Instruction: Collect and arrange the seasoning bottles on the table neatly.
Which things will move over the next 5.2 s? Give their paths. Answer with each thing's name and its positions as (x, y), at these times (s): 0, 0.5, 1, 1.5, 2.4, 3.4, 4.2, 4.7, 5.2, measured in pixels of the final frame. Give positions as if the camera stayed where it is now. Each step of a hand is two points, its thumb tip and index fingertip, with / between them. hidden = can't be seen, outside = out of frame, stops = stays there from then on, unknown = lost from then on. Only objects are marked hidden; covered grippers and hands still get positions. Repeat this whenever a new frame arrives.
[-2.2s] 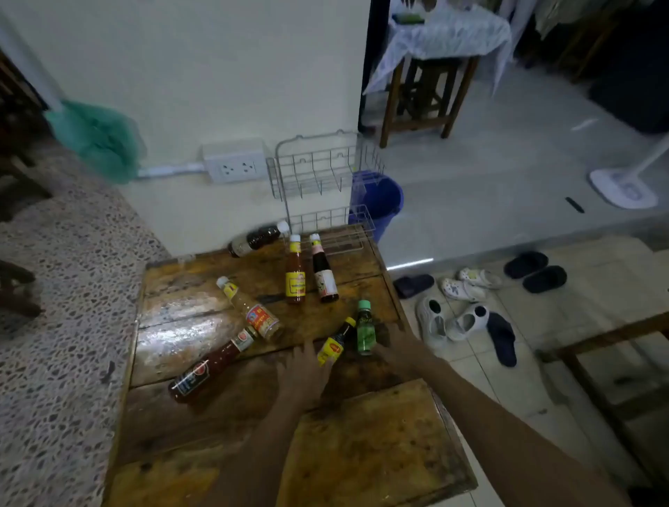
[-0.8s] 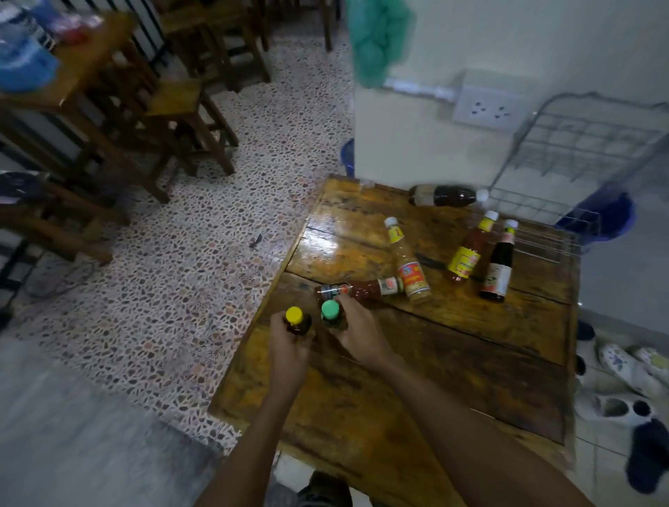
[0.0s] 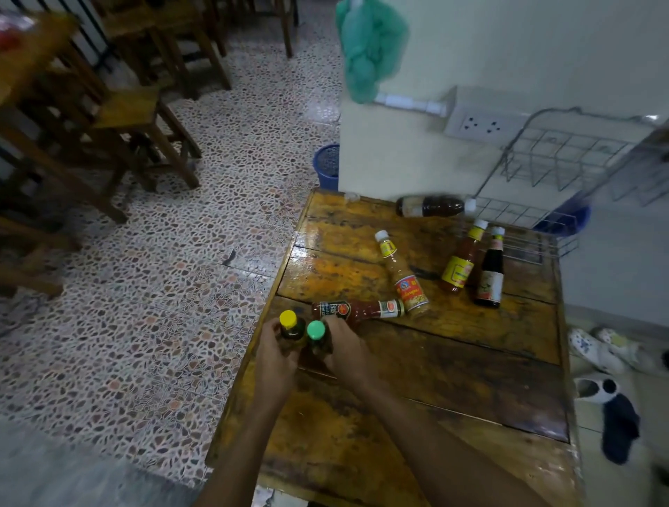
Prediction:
chili sauce bottle with yellow label and white cap: (464, 258) (464, 258) (472, 245) (470, 262) (305, 374) (286, 360) (283, 354) stops
dark sauce bottle with pink-white cap: (491, 269) (491, 269) (492, 263) (497, 291) (350, 350) (320, 368) (312, 359) stops
left hand: (296, 352)/(286, 321) (338, 381)/(325, 380) (477, 265)/(455, 250) (485, 285)/(467, 269) (328, 381)/(302, 366) (301, 371)/(285, 351) (337, 420)/(314, 407) (396, 315)/(382, 287) (374, 307)/(373, 291)
right hand: (317, 354)/(320, 320) (389, 354)/(393, 338) (485, 268)/(509, 267) (486, 297)/(500, 295) (345, 370)/(344, 340) (317, 382)/(316, 351) (394, 348)/(401, 325) (431, 218)/(438, 232) (431, 201)/(434, 203)

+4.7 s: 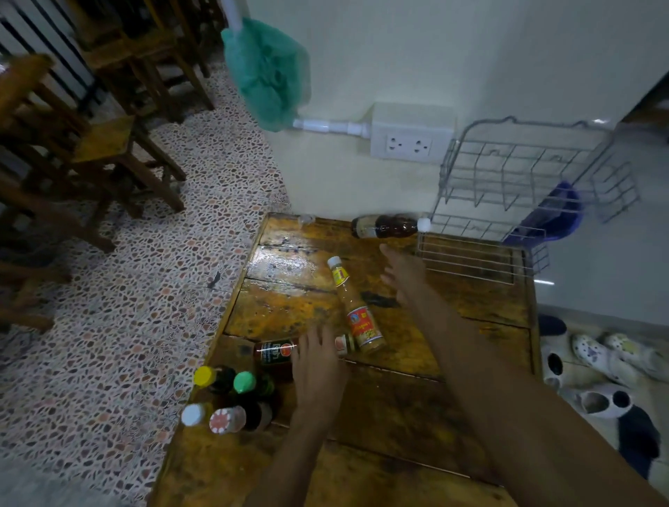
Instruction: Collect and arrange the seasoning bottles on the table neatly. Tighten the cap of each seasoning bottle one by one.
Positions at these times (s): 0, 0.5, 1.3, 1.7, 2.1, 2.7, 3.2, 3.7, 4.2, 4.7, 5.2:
red sauce bottle with gold cap: (299, 349) (300, 348) (290, 438) (267, 435) (265, 426) stops
brown sauce bottle with white cap: (390, 226) (390, 222) (300, 389) (285, 377) stops
tall amber sauce bottle with orange label: (355, 305) (355, 305) (355, 305) (355, 305) (355, 305) (357, 319) (382, 440) outside (441, 481) (437, 453) (441, 475)
left hand: (342, 355)/(326, 324) (321, 345)/(321, 325) (311, 437)/(286, 425) (291, 432)/(261, 422) (290, 438)/(263, 436) (356, 422)/(340, 411) (414, 430)/(393, 412) outside/(462, 475) (463, 505)/(454, 445) (449, 474)/(442, 417) outside/(453, 445)
right hand: (379, 243)/(393, 254) (380, 223)/(388, 223) (304, 407)/(297, 371) (289, 400)/(283, 356) (327, 368)/(321, 329) (355, 348)/(373, 317) (408, 474)/(404, 445) (469, 501)/(484, 469) (457, 442)/(479, 443) (510, 449)/(519, 467) (498, 449)/(502, 467)

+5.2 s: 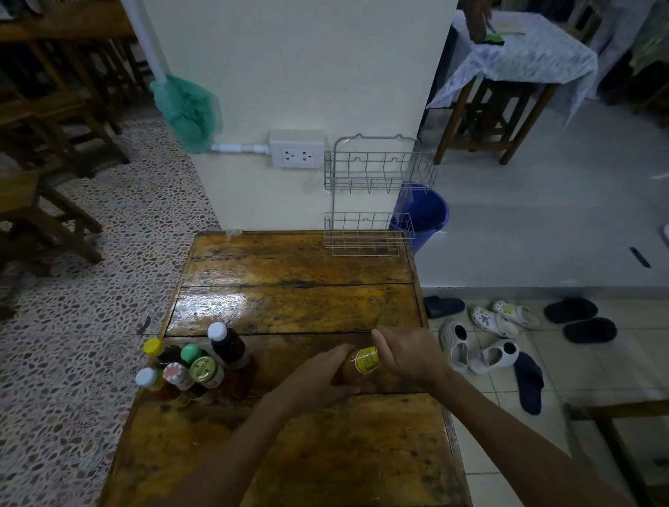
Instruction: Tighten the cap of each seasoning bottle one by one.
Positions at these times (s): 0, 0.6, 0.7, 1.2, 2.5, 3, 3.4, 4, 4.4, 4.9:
red sauce bottle with gold cap: (213, 376) (213, 376) (213, 376) (213, 376) (213, 376) (213, 376) (213, 376) (268, 380) (327, 360) (347, 378)
tall amber sauce bottle with orange label: (351, 368) (352, 366) (353, 360) (354, 368) (416, 289) stops
left hand: (360, 390)/(358, 350) (359, 381)/(359, 346) (365, 382)/(365, 348) (353, 391)/(359, 358) (420, 297)/(415, 274) (331, 356)/(312, 342) (244, 402)/(233, 399) (296, 380)/(284, 364) (343, 384)/(340, 357) (353, 401)/(350, 376)
right hand: (376, 327)/(383, 343) (386, 341)/(388, 333) (379, 329)/(386, 336) (386, 357)/(388, 349) (414, 284)/(425, 268) (365, 349)/(383, 337) (198, 383)/(206, 345) (264, 359)/(279, 351) (343, 326)/(354, 334) (360, 344)/(372, 346)

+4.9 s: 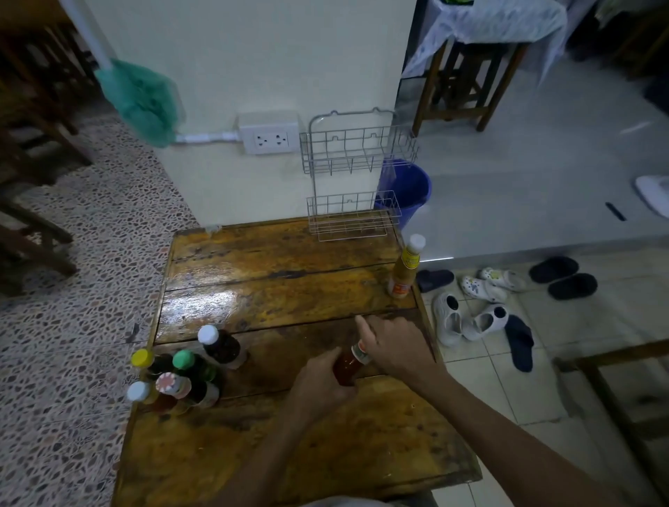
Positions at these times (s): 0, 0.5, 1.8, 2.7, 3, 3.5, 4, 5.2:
red sauce bottle with gold cap: (348, 365) (346, 348) (377, 365) (413, 298) (407, 303) (411, 300) (416, 295) (416, 295)
brown sauce bottle with white cap: (223, 347) (223, 347) (223, 347) (223, 347) (223, 347) (223, 347) (223, 347) (336, 348)
left hand: (356, 386)/(350, 362) (368, 365)/(364, 350) (384, 386)/(374, 356) (424, 304)/(410, 294) (420, 309)/(403, 299) (419, 314)/(408, 303) (293, 362)/(269, 354) (344, 360)/(330, 343)
right hand: (358, 330)/(370, 330) (354, 317)/(364, 324) (420, 328)/(421, 343) (419, 288)/(433, 274) (413, 294)/(422, 271) (410, 297)/(429, 282) (274, 346)/(284, 328) (348, 318)/(361, 329)

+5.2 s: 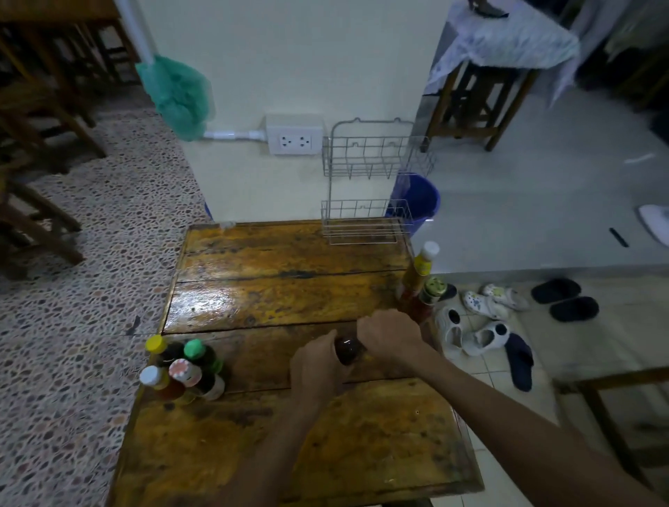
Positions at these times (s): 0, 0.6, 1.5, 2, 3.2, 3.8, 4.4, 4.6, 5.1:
dark sauce bottle with pink-white cap: (198, 379) (198, 379) (198, 379) (198, 379) (198, 379) (220, 388) (313, 349) (317, 351) (326, 349)
brown sauce bottle with white cap: (346, 348) (357, 339) (358, 334) (379, 285) (386, 279) stops
left hand: (353, 360)/(339, 343) (357, 357)/(352, 335) (371, 344)/(360, 319) (391, 292)/(386, 277) (266, 370)/(256, 353) (240, 383)/(218, 378) (319, 356)/(311, 350) (330, 369)/(338, 341) (339, 373)/(340, 353)
right hand: (360, 318)/(372, 330) (371, 311)/(375, 318) (357, 318)/(376, 321) (393, 301)/(395, 263) (215, 344)/(211, 310) (199, 388)/(207, 371) (337, 322)/(333, 311) (320, 322)/(339, 323) (341, 326)/(351, 324)

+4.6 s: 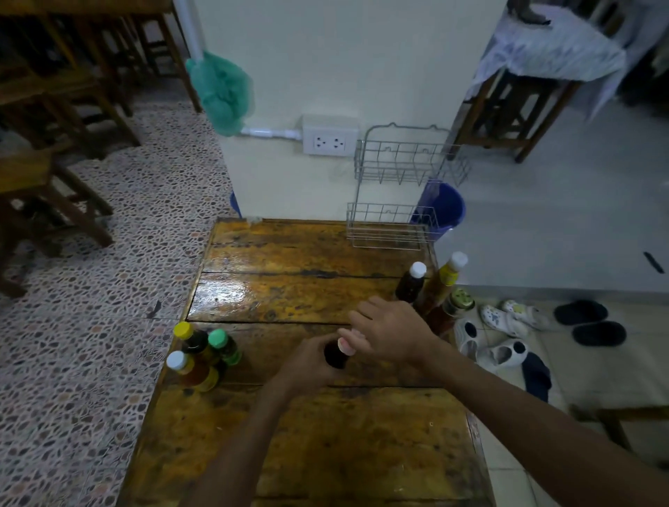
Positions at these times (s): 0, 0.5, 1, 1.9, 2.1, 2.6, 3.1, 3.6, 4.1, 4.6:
small bottle with green cap: (224, 346) (224, 346) (224, 346) (224, 346) (224, 346) (224, 346) (224, 346) (220, 352) (299, 344) (381, 379)
dark sauce bottle with pink-white cap: (338, 352) (346, 351) (376, 369) (407, 312) (406, 314) (411, 313) stops
left hand: (350, 371)/(359, 344) (358, 376)/(359, 356) (381, 383)/(377, 361) (411, 323)/(410, 315) (409, 320)/(409, 318) (413, 321)/(407, 309) (285, 368)/(274, 352) (256, 376)/(238, 365) (309, 363)/(305, 336) (385, 395)/(375, 369)
right hand: (345, 324)/(363, 326) (364, 330)/(374, 328) (406, 355)/(403, 332) (414, 303)/(414, 286) (419, 307)/(423, 278) (427, 312)/(433, 273) (237, 342)/(229, 313) (221, 344)/(207, 323) (306, 332)/(310, 332) (400, 348)/(406, 368)

